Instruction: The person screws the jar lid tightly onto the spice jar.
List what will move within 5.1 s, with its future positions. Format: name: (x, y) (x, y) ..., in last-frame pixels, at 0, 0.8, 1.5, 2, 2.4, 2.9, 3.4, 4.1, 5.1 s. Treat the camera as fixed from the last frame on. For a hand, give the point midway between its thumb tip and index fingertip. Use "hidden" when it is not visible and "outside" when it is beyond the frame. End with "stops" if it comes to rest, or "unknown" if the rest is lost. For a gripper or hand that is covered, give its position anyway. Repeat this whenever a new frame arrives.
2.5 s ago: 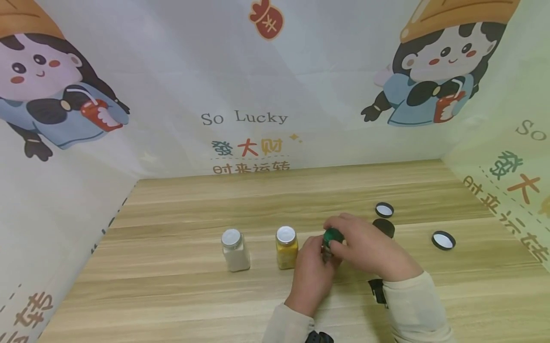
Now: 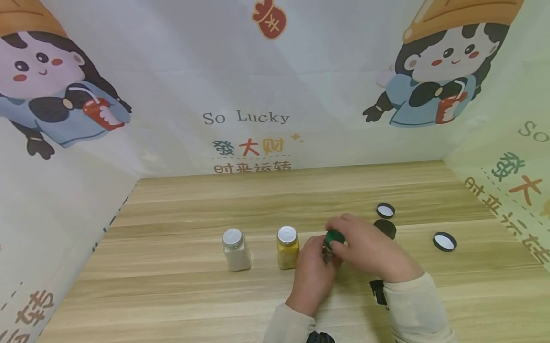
left hand: (327, 241) (327, 242) (327, 242) (326, 243) (326, 242) (325, 242) (325, 241) (314, 237) (277, 233)

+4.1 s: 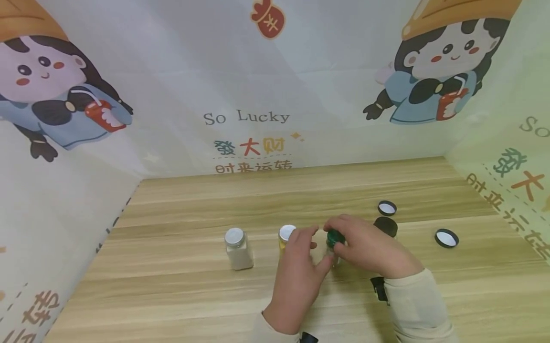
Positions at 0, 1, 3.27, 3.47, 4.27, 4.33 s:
black jar lid with white liner: (447, 238) (447, 238) hidden hidden (411, 178) (404, 180)
left hand: (316, 235) (279, 232) (282, 236) stops

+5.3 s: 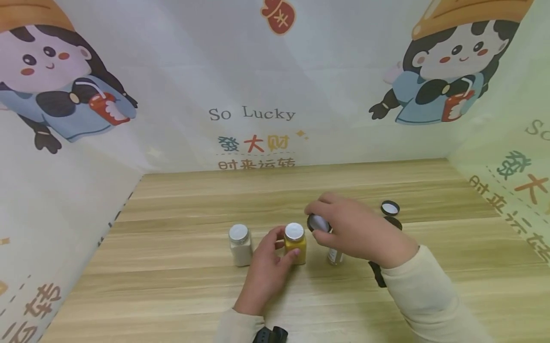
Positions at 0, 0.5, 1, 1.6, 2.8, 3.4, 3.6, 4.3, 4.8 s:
black jar lid with white liner: (319, 225) (304, 227) (299, 231) (300, 226) (294, 228) stops
right hand: (303, 220) (290, 223) (286, 229) (287, 225) (284, 228) (284, 232) (284, 231) (281, 230) (280, 229)

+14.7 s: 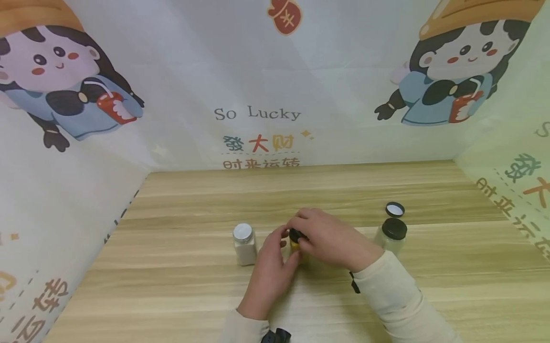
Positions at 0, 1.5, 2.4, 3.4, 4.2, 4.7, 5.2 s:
black jar lid with white liner: (395, 209) (395, 209) (392, 210) (399, 200) (361, 187) (322, 198) (284, 219)
left hand: (286, 232) (241, 232) stops
right hand: (285, 230) (383, 191) (373, 209) (377, 198) (345, 187) (309, 198) (275, 217)

